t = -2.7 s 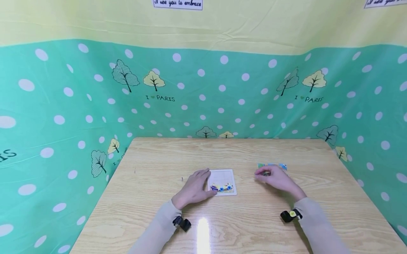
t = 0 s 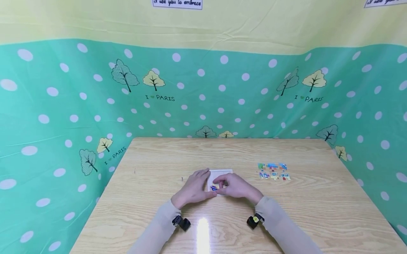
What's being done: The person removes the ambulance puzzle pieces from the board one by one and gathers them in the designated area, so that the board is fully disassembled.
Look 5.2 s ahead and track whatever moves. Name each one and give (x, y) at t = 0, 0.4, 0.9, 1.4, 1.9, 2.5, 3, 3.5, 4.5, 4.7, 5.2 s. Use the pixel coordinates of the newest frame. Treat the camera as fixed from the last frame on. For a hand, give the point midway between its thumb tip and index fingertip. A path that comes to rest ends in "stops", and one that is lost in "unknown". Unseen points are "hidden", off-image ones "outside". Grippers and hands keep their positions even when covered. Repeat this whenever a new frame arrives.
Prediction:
yellow puzzle piece with dark blue stripe: (214, 188) (214, 188) (214, 188) (214, 187) (214, 186) (215, 185) (220, 184) (228, 184) (244, 183) (248, 182) (258, 184)
right hand: (212, 189) (213, 190) (213, 186) (212, 186) (213, 184) (214, 184) (219, 182) (228, 182) (245, 180) (248, 180) (258, 182)

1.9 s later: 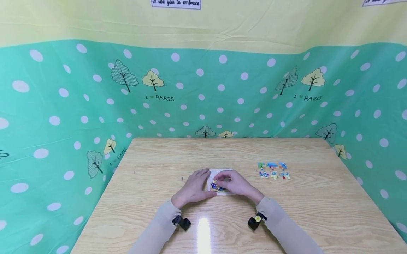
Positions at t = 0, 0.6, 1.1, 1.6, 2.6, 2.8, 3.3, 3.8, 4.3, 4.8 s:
yellow puzzle piece with dark blue stripe: (214, 186) (215, 185) (220, 184) (228, 183) (244, 182) (248, 182) (257, 183) (264, 186) stops
right hand: (213, 183) (214, 184) (219, 181) (228, 181) (245, 180) (248, 180) (258, 181) (266, 184) (268, 183) (266, 186)

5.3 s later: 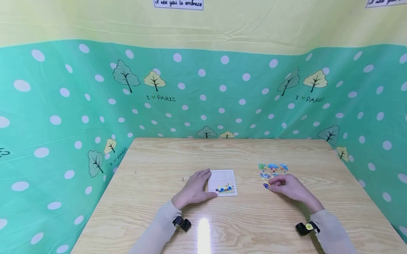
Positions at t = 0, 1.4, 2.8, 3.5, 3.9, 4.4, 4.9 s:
right hand: (268, 188) (244, 188) (221, 191) (221, 191) (221, 192) (222, 186) (228, 182)

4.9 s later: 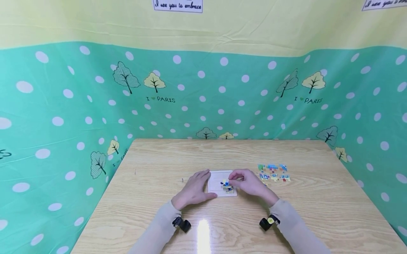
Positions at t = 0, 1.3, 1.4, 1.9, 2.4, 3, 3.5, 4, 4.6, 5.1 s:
yellow puzzle piece with blue wheel and dark spot: (226, 184) (244, 183) (245, 183) (253, 183) (263, 181) (273, 184) (276, 187) (274, 186) hidden hidden
right hand: (227, 183) (245, 181) (246, 181) (254, 180) (266, 179) (276, 182) (277, 184) (277, 183) (263, 184) (253, 183)

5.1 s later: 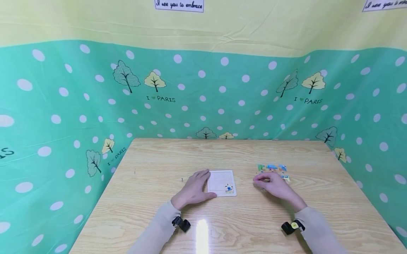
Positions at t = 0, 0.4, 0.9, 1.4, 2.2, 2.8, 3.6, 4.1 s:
right hand: (252, 183) (245, 183) (234, 184) (227, 189) (226, 190) (226, 187) (227, 185) (229, 184)

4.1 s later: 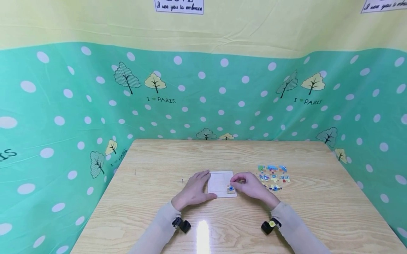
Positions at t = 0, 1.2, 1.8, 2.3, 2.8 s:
yellow corner puzzle piece with blue wheel: (231, 188) (256, 184) (272, 183) (282, 183) (289, 186)
right hand: (229, 185) (254, 179) (271, 178) (282, 178) (288, 182)

